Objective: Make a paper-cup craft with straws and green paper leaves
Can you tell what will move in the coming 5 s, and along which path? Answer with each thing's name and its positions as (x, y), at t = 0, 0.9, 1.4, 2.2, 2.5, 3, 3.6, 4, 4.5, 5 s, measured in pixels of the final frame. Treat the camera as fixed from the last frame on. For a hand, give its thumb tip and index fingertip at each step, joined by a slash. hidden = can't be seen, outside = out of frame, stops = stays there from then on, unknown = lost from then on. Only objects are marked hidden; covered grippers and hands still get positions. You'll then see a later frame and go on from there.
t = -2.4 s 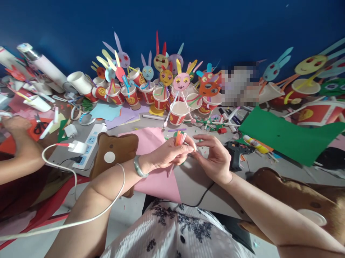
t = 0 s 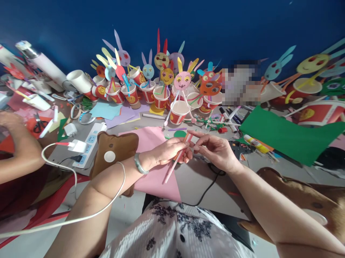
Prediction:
left hand: (196, 141)/(191, 149) (194, 143)/(191, 149) (192, 143)/(191, 148) (192, 134)/(191, 145) (193, 137)/(191, 146) (190, 136)/(190, 146) (190, 137)/(189, 145) (192, 135)/(189, 145) (194, 140)/(190, 148) (194, 139)/(190, 147)

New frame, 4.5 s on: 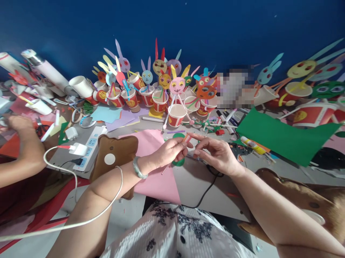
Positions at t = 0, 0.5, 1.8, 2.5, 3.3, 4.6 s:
bundle of pink and orange straws: (177, 152) (177, 153) (182, 153) (182, 153) (179, 158) (185, 165)
left hand: (191, 142)/(188, 150) (192, 141)/(189, 149) (192, 149)/(191, 157) (192, 148)/(188, 156) (196, 145)/(191, 152) (201, 156)/(201, 167)
right hand: (194, 152)/(197, 154) (196, 145)/(199, 148) (190, 143)/(198, 152) (188, 145)/(196, 150) (193, 145)/(195, 145) (204, 155)/(196, 151)

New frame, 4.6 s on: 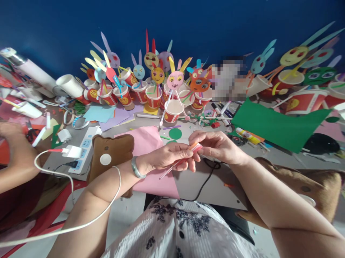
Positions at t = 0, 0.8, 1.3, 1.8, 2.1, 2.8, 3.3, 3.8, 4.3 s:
bundle of pink and orange straws: (181, 161) (181, 162) (180, 163) (178, 166) (175, 158) (178, 145) (174, 142) (176, 146) (178, 148)
roll of clear tape: hidden hidden hidden (199, 159) (198, 157) (190, 147) (189, 143) (196, 144) (198, 145)
left hand: (196, 150)/(198, 161) (197, 153)/(198, 165) (196, 153)/(197, 165) (196, 155)/(197, 169) (193, 147)/(188, 152) (187, 140)/(182, 147) (184, 135)/(178, 143) (189, 136)/(183, 142) (190, 138)/(187, 143)
right hand: (199, 149)/(191, 146) (201, 152)/(194, 148) (200, 154)/(192, 146) (200, 158)/(195, 155) (191, 148)/(191, 148) (181, 153)/(190, 135) (189, 143)/(186, 138) (188, 138)/(188, 136) (190, 138)/(191, 137)

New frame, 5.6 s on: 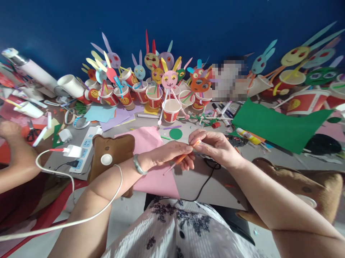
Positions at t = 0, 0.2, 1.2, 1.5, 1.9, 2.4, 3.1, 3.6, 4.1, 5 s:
bundle of pink and orange straws: (182, 158) (182, 147) (173, 152) (173, 155) (173, 154) (171, 155) (173, 159) (174, 156) (173, 151) (175, 154)
roll of clear tape: hidden hidden (193, 144) (193, 144) (194, 143) (195, 138) (192, 141) (184, 138) (183, 132) (187, 133)
black-handled scissors: (210, 162) (210, 162) (210, 162) (210, 162) (210, 162) (210, 162) (210, 162) (202, 160) (210, 170) (189, 160)
left hand: (195, 146)/(193, 159) (194, 149)/(187, 146) (185, 133)/(181, 139) (185, 132)/(182, 141) (183, 131)/(180, 139) (182, 129)/(178, 138) (182, 134)/(180, 138) (182, 134)/(177, 136) (177, 127)/(176, 131) (180, 130)/(178, 136)
right hand: (194, 146)/(193, 146) (189, 141)/(190, 142) (193, 144)/(189, 143) (192, 144)/(189, 143) (194, 142)/(192, 142) (193, 140)/(191, 139) (194, 144)/(190, 136) (213, 159)/(212, 156) (212, 171)/(215, 171) (195, 158)/(194, 167)

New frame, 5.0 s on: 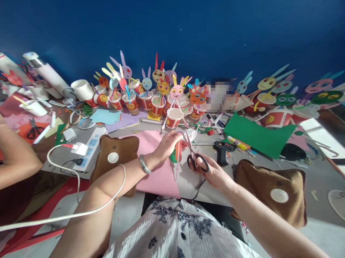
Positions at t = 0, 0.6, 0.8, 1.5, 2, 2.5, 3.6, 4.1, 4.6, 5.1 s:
roll of clear tape: (189, 135) (189, 136) (189, 135) (189, 135) (192, 134) (193, 133) (196, 131) (196, 145) stops
black-handled scissors: (194, 155) (196, 156) (199, 156) (200, 166) (205, 169) stops
left hand: (183, 133)/(180, 138) (183, 133)/(181, 139) (185, 133)/(181, 139) (185, 131)/(180, 137) (188, 134)/(184, 139) (188, 135)/(186, 139) (196, 142)/(189, 150) (191, 151)/(188, 155) (192, 156)/(190, 158) (191, 157)/(189, 158)
right hand: (196, 157)/(194, 167) (201, 156)/(201, 166) (203, 154)/(203, 165) (203, 163)/(202, 163) (192, 140)/(188, 137) (193, 139)/(193, 140) (197, 136)/(197, 137) (194, 151)/(196, 149) (200, 149)/(194, 149) (201, 149)/(200, 148)

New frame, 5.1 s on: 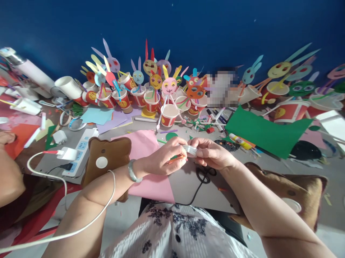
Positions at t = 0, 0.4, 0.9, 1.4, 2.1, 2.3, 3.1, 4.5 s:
bundle of pink and orange straws: (176, 159) (174, 158) (165, 168) (179, 156) (177, 165) (175, 162) (174, 151) (182, 171)
roll of clear tape: (190, 150) (189, 147) (189, 145) (190, 141) (191, 148) (190, 146) (187, 167) (191, 149)
left hand: (184, 162)/(182, 162) (183, 155)/(181, 158) (184, 154)/(181, 157) (187, 157)/(185, 158) (185, 164)/(185, 166) (186, 159)/(182, 163) (180, 137)/(179, 138) (185, 144)/(181, 144)
right hand: (195, 152)/(195, 150) (196, 149)/(192, 147) (191, 148)/(190, 142) (196, 140)/(195, 135) (194, 146)/(188, 142) (194, 146)/(190, 144) (187, 160)/(183, 145) (192, 150)/(197, 135)

